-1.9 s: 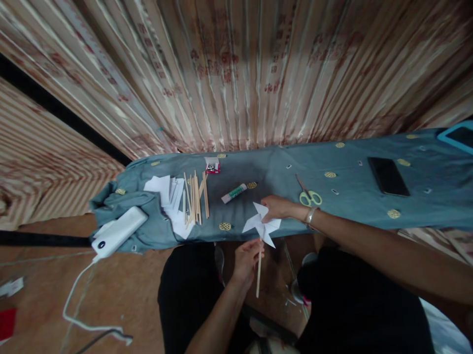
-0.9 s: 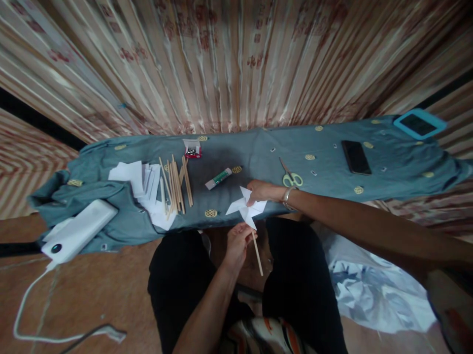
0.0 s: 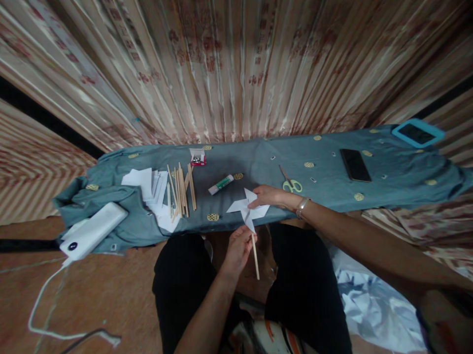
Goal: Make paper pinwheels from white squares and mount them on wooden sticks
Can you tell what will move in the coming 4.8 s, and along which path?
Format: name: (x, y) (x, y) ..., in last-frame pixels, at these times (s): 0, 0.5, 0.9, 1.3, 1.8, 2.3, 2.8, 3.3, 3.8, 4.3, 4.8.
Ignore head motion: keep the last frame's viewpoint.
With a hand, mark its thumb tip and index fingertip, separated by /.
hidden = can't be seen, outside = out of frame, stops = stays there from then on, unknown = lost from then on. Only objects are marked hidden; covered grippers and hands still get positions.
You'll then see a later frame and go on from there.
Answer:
white paper pinwheel on wooden stick: (248, 213) (248, 171) (255, 161) (257, 157) (280, 174) (281, 173) (279, 171) (278, 169) (274, 167) (270, 164) (271, 164)
left hand: (257, 229)/(252, 227) (258, 189)/(252, 189) (261, 176)/(257, 177) (263, 179)/(259, 181) (276, 195)/(272, 197) (276, 195)/(271, 197) (275, 193)/(271, 194) (274, 192)/(270, 193) (272, 190)/(268, 190) stops
right hand: (246, 209)/(250, 205) (268, 185)/(265, 192) (251, 197)/(256, 208) (262, 189)/(263, 199) (297, 163)/(294, 164) (295, 164)/(293, 162) (290, 166)/(289, 167) (290, 166)/(286, 171) (291, 167)/(291, 171) (282, 172)/(282, 178) (276, 176)/(275, 182)

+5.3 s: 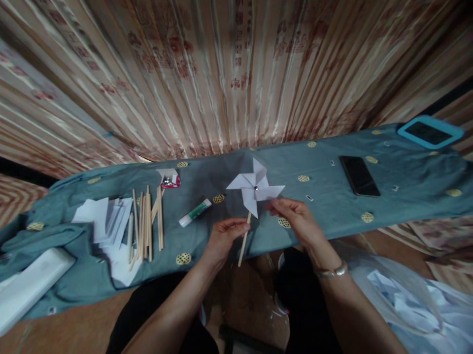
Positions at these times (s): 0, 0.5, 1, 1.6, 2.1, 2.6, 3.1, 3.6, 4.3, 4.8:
right hand: (271, 201)/(267, 209) (286, 193)/(287, 195) (279, 198)/(280, 201) (268, 206)/(269, 210) (260, 210)/(262, 215) (278, 198)/(279, 211) (286, 192)/(285, 195) (279, 198)/(281, 207) (280, 199)/(281, 203) (276, 203)/(278, 202)

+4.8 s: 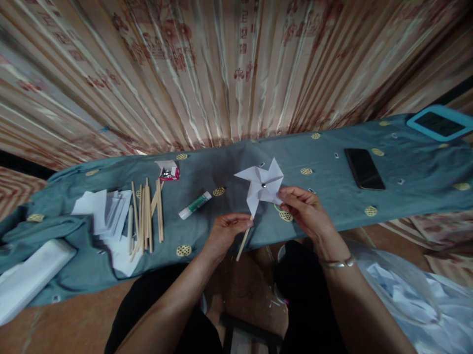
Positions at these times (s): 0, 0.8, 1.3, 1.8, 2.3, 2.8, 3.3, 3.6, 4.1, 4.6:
right hand: (278, 195)/(279, 194) (280, 194)/(277, 194) (276, 195)/(277, 199) (268, 202)/(267, 207) (257, 209)/(255, 214) (282, 194)/(278, 204) (291, 186)/(290, 186) (287, 189)/(288, 189) (281, 193)/(282, 194) (273, 198)/(275, 201)

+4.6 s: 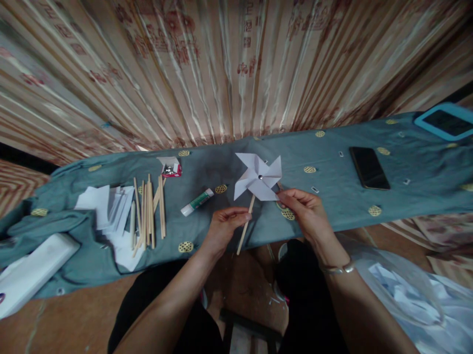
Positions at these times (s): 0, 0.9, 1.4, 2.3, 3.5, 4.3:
white paper pinwheel on wooden stick: (259, 181) (261, 182) (262, 185) (259, 183) (261, 182) (238, 163)
left hand: (254, 216)/(251, 212) (255, 217)/(253, 213) (256, 218)/(254, 215) (255, 217)/(252, 214) (258, 216)/(256, 213) (250, 200)/(246, 196)
right hand: (277, 196)/(278, 199) (260, 206)/(261, 209) (296, 182)/(295, 184) (280, 192)/(281, 193) (260, 200)/(262, 204) (254, 212)/(254, 216)

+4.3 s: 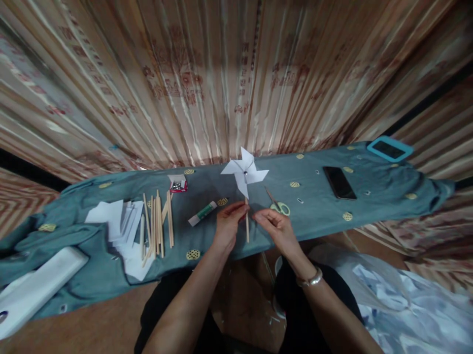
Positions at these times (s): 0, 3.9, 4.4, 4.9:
white paper pinwheel on wooden stick: (245, 177) (307, 161) stops
left hand: (252, 207)/(247, 204) (205, 220)/(207, 217) (122, 238)/(132, 232) unknown

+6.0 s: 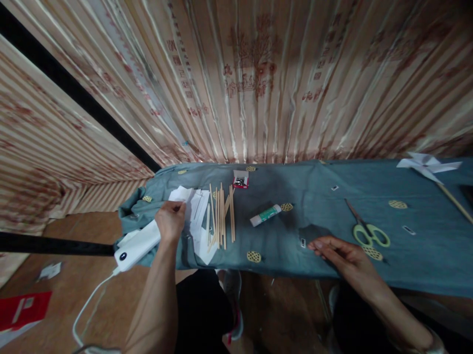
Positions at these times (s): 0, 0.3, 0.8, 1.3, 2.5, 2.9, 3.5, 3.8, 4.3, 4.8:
small white paper sheet: (183, 200) (185, 200) (298, 223) (335, 252) (324, 247) (327, 245) (325, 244) stops
left hand: (184, 203)/(183, 206) (190, 202)/(188, 206) (287, 236)/(292, 236) (327, 267)/(334, 266) (307, 261)/(313, 253) (316, 263)/(321, 249) (321, 276)/(325, 254) (320, 279)/(325, 255) (314, 277)/(323, 255) (293, 281)/(306, 265)
right hand: (316, 244)/(310, 248) (318, 245)/(312, 250) (343, 245)/(335, 245) (361, 270)/(348, 254) (336, 240)/(335, 242) (335, 239)/(335, 242) (336, 238)/(335, 242) (335, 238)/(335, 242) (344, 250)/(352, 229) (360, 249)/(361, 232)

